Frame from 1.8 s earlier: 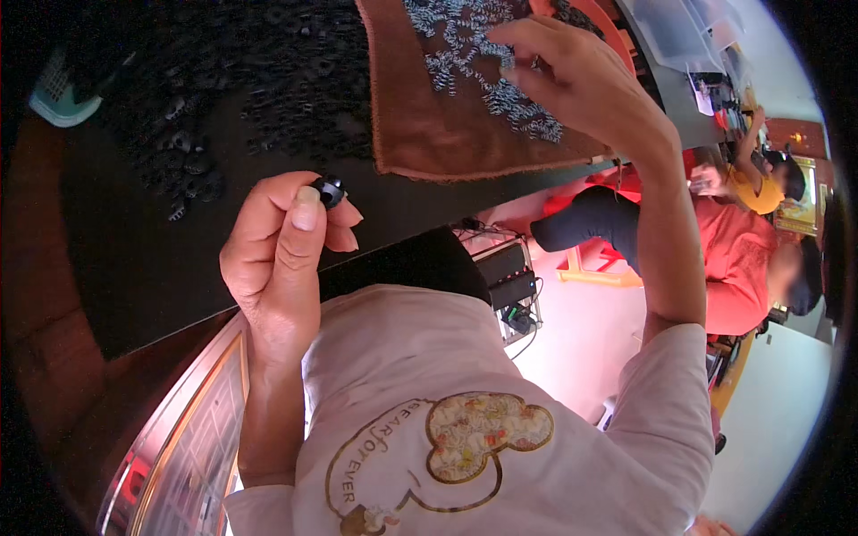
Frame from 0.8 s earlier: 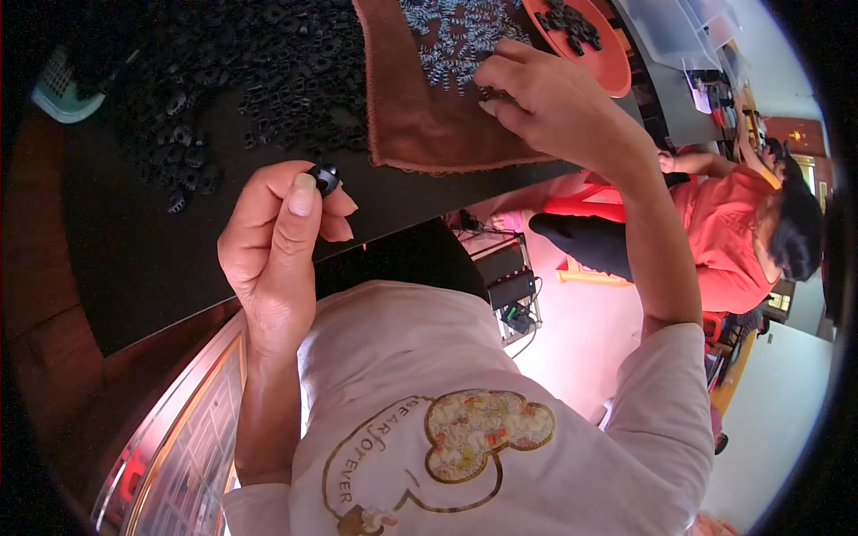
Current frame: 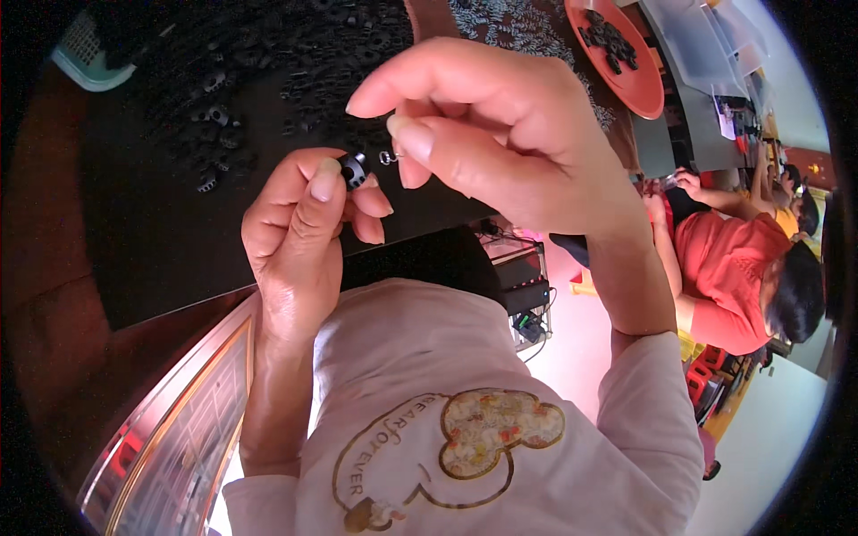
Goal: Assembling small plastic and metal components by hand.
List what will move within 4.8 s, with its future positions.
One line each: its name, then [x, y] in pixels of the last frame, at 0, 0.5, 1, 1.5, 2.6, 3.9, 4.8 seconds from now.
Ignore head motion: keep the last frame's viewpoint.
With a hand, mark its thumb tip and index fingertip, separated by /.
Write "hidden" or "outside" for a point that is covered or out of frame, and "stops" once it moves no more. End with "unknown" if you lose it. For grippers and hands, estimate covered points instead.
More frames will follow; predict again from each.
black plastic cord-lock housing: [353, 170] [328, 188] [336, 192] [343, 203] [350, 195] [339, 197] [331, 195]
small metal coil spring: [389, 158] [332, 180] hidden hidden hidden hidden hidden
small black plastic plunger: hidden hidden hidden hidden hidden [332, 100] [334, 181]
left hand: [315, 172]/[356, 162] [282, 191]/[336, 169] [294, 181]/[350, 181] [313, 181]/[362, 194] [320, 191]/[355, 205] [309, 192]/[348, 196] [299, 193]/[343, 196]
right hand: [420, 134]/[392, 124] [359, 150]/[329, 137] [348, 173]/[332, 136] [337, 192]/[335, 154] [290, 107]/[279, 101] [337, 111]/[339, 98] [352, 194]/[349, 175]

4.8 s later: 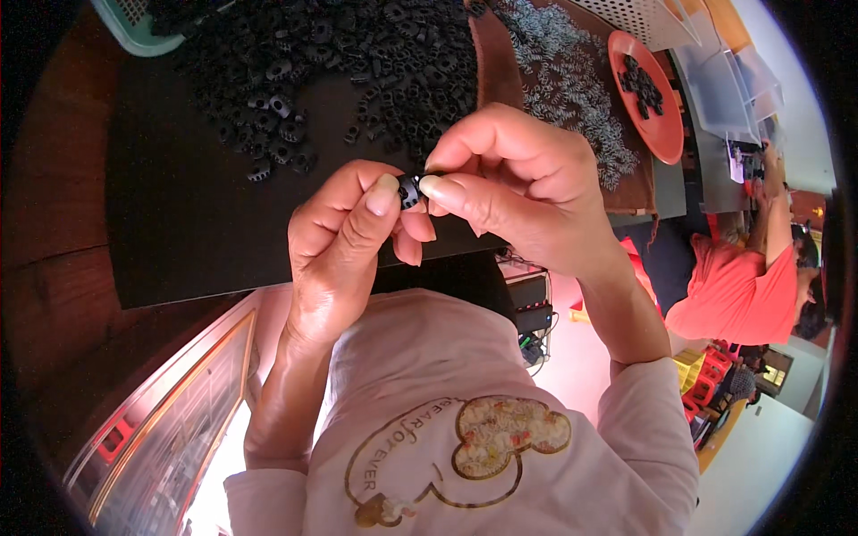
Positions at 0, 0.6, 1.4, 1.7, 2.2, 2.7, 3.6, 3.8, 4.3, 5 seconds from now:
black plastic cord-lock housing: [409, 192] [418, 185] [425, 190] [425, 196] [434, 203] [439, 205] stops
small black plastic plunger: [424, 178] [435, 176] [440, 178] [440, 185] [445, 190] [452, 190] [456, 191] [455, 190] [456, 188] hidden
left hand: [380, 184]/[416, 195] [385, 181]/[422, 176] [397, 185]/[422, 182] [404, 195]/[423, 184] [421, 197]/[434, 198] [425, 202]/[436, 198] [432, 195]/[440, 200] [432, 194]/[440, 199] [435, 197]/[444, 198] [430, 195]/[444, 204]
right hand: [441, 194]/[438, 176] [455, 171]/[445, 165] [464, 181]/[464, 179] [464, 190]/[466, 193] [469, 194]/[473, 201] [469, 195]/[468, 183] [478, 194]/[482, 192] [484, 193]/[488, 200] [475, 195]/[482, 200] [458, 195]/[480, 193]

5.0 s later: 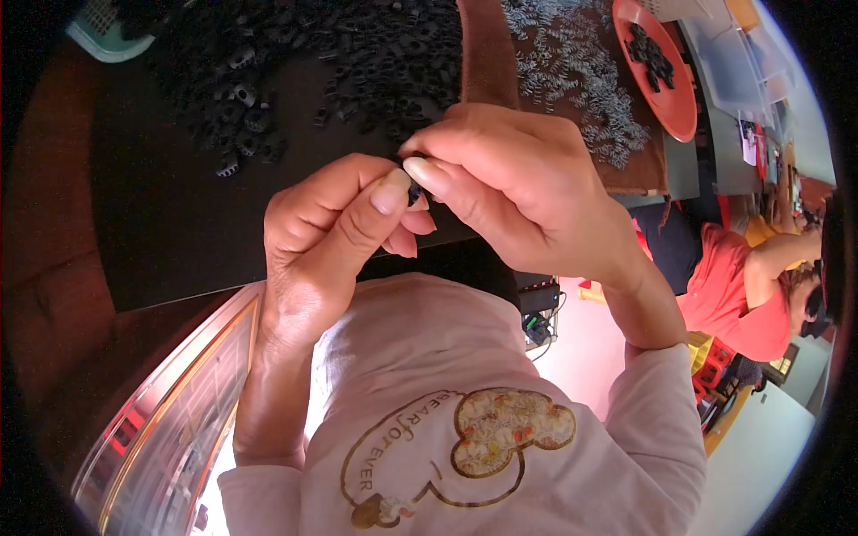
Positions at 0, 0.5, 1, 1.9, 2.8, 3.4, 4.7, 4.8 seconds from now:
black plastic cord-lock housing: [414, 192] [419, 198] [436, 202] [426, 208] hidden hidden hidden hidden
left hand: [400, 184]/[420, 192] [395, 189]/[418, 198] [417, 188]/[434, 199] [408, 201]/[427, 213] [406, 191]/[433, 198] [401, 189]/[428, 201] [411, 184]/[426, 195] [411, 188]/[426, 198]
right hand: [427, 184]/[457, 180] [418, 222]/[419, 150] [427, 221]/[429, 152] [419, 231]/[445, 182] [661, 72]/[670, 62] [553, 70]/[554, 57] [329, 35]/[341, 23] [332, 43]/[346, 30]

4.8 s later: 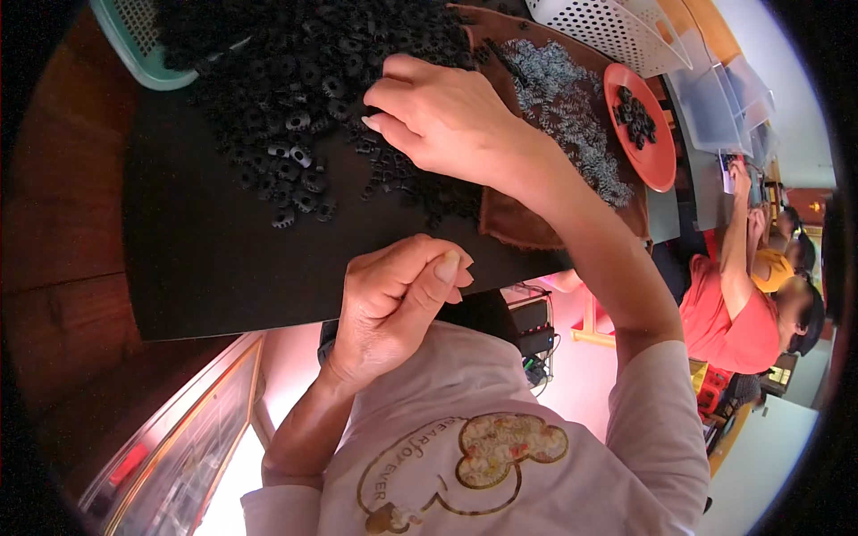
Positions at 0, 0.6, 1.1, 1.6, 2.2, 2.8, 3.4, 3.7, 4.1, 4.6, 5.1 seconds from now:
black plastic cord-lock housing: [371, 111] hidden hidden [462, 239] [470, 248] [460, 251] [463, 247] [460, 241] [456, 245] [453, 249] [443, 253]
small metal coil spring: hidden hidden hidden hidden hidden hidden [568, 164] [533, 215] [476, 239] [475, 249] [460, 244]
left hand: [454, 260]/[460, 266] [426, 252]/[434, 212] [407, 228]/[434, 227] [444, 227]/[462, 240] [441, 233]/[457, 255] [446, 231]/[460, 259] [451, 229]/[461, 255] [443, 221]/[460, 247] [434, 224]/[460, 243] [432, 228]/[460, 244] [422, 232]/[450, 246]
right hand: [381, 126]/[391, 113] [477, 222]/[468, 207] [471, 264]/[470, 228] [475, 261]/[479, 238] [506, 264]/[508, 244] [576, 190]/[581, 185] [577, 176]/[582, 169] [550, 218]/[550, 210] [494, 246]/[489, 233] [482, 267]/[477, 226] [470, 264]/[464, 243]

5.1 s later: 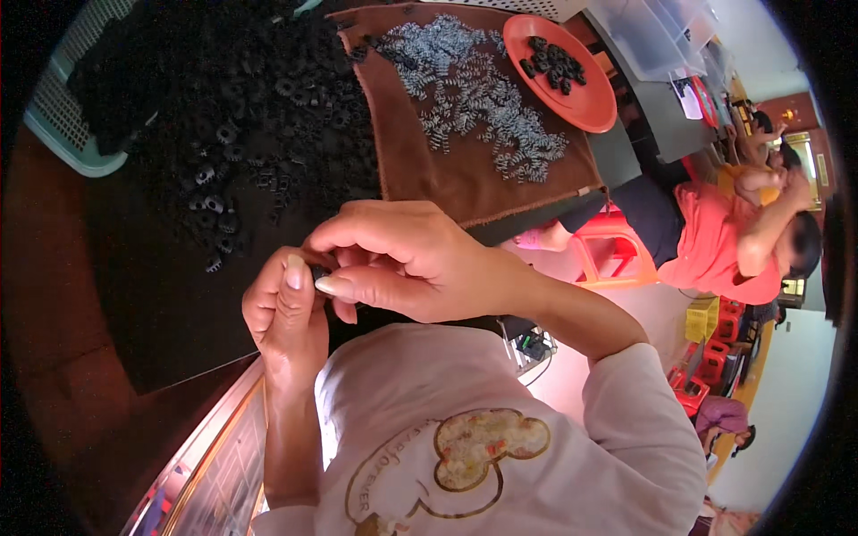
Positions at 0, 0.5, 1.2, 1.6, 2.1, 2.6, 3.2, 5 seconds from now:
black plastic cord-lock housing: [319, 279] [311, 267] [334, 274] [344, 279] [349, 276] [351, 275] [347, 274] [315, 261]
left hand: [287, 266]/[332, 268] [277, 259]/[327, 267] [306, 267]/[344, 283] [319, 270]/[346, 286] [326, 268]/[348, 284] [327, 266]/[349, 283] [324, 268]/[347, 278] [278, 255]/[322, 255]
right hand: [339, 286]/[330, 265] [340, 246]/[330, 234] [286, 155]/[289, 145] [275, 157]/[277, 152] [275, 170]/[268, 162] [273, 185]/[259, 178] [255, 202]/[240, 192] [338, 255]/[335, 253]

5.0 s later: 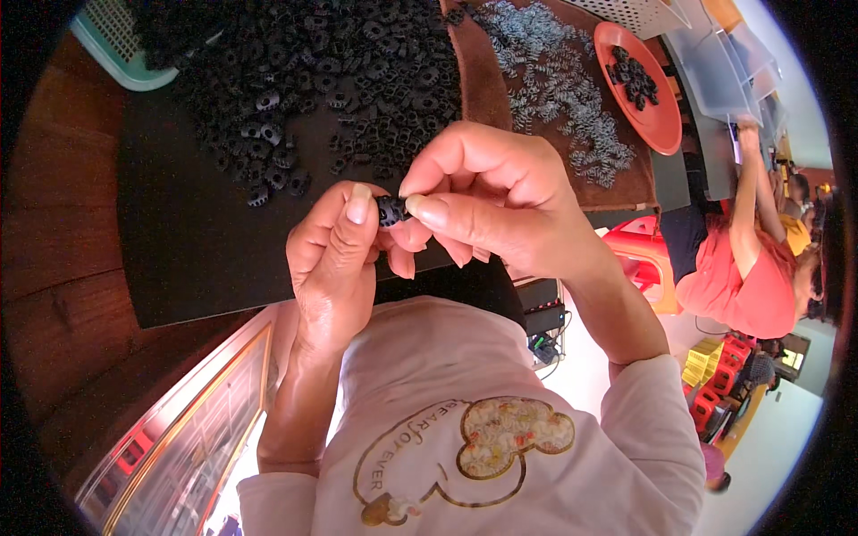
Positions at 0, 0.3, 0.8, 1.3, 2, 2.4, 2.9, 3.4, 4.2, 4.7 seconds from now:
black plastic cord-lock housing: [389, 210] [388, 209] [389, 209] [399, 212] [400, 218] [405, 213] [426, 221] [421, 217] [436, 217] [431, 217]
left hand: [351, 195]/[394, 206] [350, 192]/[396, 205] [354, 192]/[397, 208] [375, 205]/[403, 205] [376, 201]/[402, 218] [384, 201]/[407, 213] [411, 214]/[431, 229] [399, 203]/[420, 236] [420, 208]/[437, 222] [413, 208]/[435, 225]
right hand: [427, 206]/[422, 204] [426, 204]/[421, 202] [423, 205]/[425, 208] [433, 208]/[437, 209] [426, 222]/[425, 216] [432, 216]/[427, 216] [442, 206]/[439, 202] [425, 244]/[455, 203] [438, 235]/[438, 178] [436, 239]/[447, 173]

